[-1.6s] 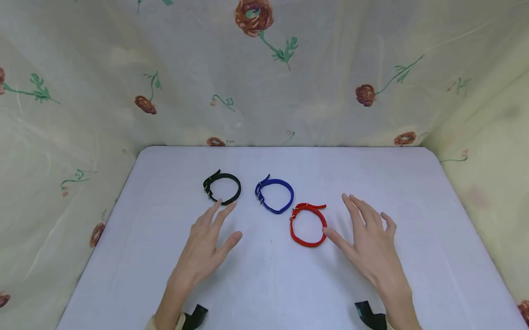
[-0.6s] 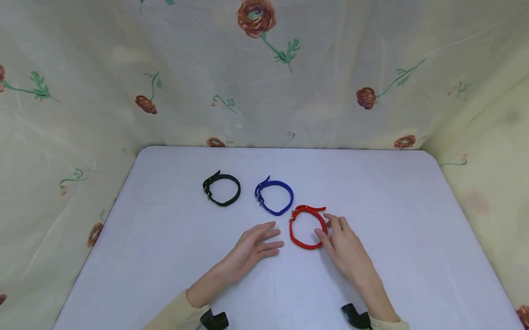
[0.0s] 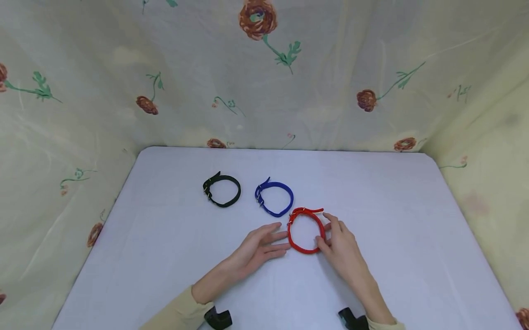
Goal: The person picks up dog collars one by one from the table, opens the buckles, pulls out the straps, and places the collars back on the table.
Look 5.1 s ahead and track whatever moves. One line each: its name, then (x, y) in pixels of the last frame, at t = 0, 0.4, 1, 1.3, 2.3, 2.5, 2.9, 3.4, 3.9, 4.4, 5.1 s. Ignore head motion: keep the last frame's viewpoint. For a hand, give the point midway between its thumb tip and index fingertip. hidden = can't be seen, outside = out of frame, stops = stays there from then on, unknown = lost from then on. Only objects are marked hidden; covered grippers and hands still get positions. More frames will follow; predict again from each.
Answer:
red dog collar: (306, 230) (300, 231) (283, 240) (280, 240) (279, 242) (280, 241) (286, 243) (285, 246) (288, 245) (286, 246) (289, 250)
left hand: (288, 219) (286, 224) (278, 222) (279, 224) (284, 230) (282, 229) (281, 229) (286, 234) stops
right hand: (326, 222) (320, 225) (304, 233) (301, 232) (289, 232) (291, 231) (292, 231) (289, 235) stops

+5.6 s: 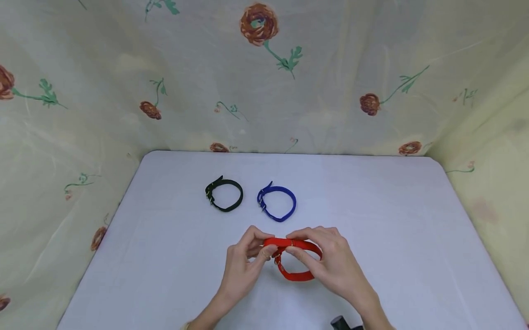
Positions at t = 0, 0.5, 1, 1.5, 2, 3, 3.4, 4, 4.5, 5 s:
red dog collar: (294, 257) (295, 258) (295, 256) (290, 256) (272, 250) (275, 243) (278, 245) (278, 248) (282, 254) (283, 256)
right hand: (296, 239) (299, 238) (299, 237) (295, 239) (288, 233) (284, 234) (291, 232) (290, 232) (288, 236) (289, 239)

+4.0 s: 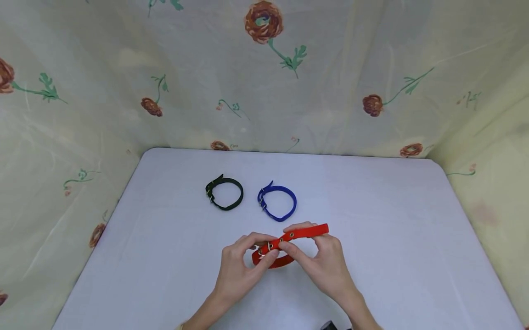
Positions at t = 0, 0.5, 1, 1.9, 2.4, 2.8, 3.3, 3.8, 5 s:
red dog collar: (279, 248) (283, 255) (284, 257) (282, 261) (287, 256) (287, 254) (287, 255) (285, 263) (285, 261)
right hand: (291, 232) (289, 236) (290, 239) (289, 244) (293, 240) (300, 233) (299, 233) (293, 241) (294, 236)

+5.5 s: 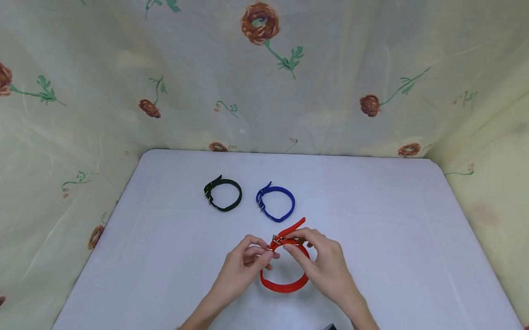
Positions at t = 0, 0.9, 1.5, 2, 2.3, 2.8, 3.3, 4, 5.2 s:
left hand: (281, 243) (281, 240) (282, 238) (282, 239) (284, 240) (283, 240) (283, 239) (276, 236) (258, 234)
right hand: (293, 238) (297, 234) (298, 235) (298, 235) (295, 240) (297, 236) (294, 242) (311, 228) (345, 212)

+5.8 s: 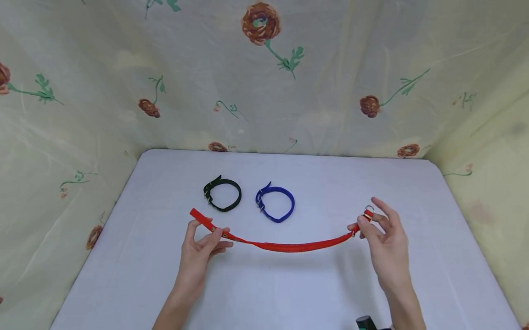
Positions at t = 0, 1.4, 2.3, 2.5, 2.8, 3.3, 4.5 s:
left hand: (231, 221) (223, 232) (217, 237) (223, 235) (234, 233) (237, 241) (239, 242)
right hand: (368, 205) (350, 231) (350, 230) (348, 230) (341, 232) (339, 237) (350, 248)

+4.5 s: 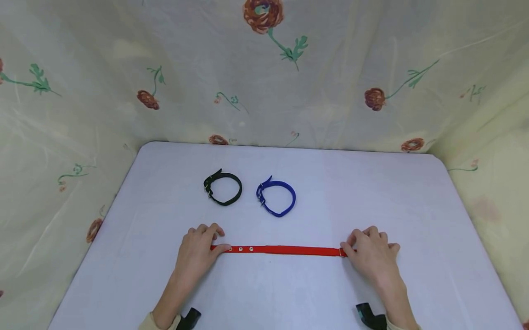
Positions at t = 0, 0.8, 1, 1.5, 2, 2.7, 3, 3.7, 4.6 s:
blue dog collar: (276, 197) (276, 197) (276, 197) (276, 197) (277, 198) (276, 214) (278, 226) (272, 250) (278, 255)
left hand: (239, 237) (258, 211) (263, 206) (268, 198) (268, 197) (268, 209) (272, 220) (272, 241) (277, 240)
right hand: (351, 243) (327, 214) (313, 199) (299, 189) (299, 192) (296, 210) (295, 221) (281, 242) (280, 242)

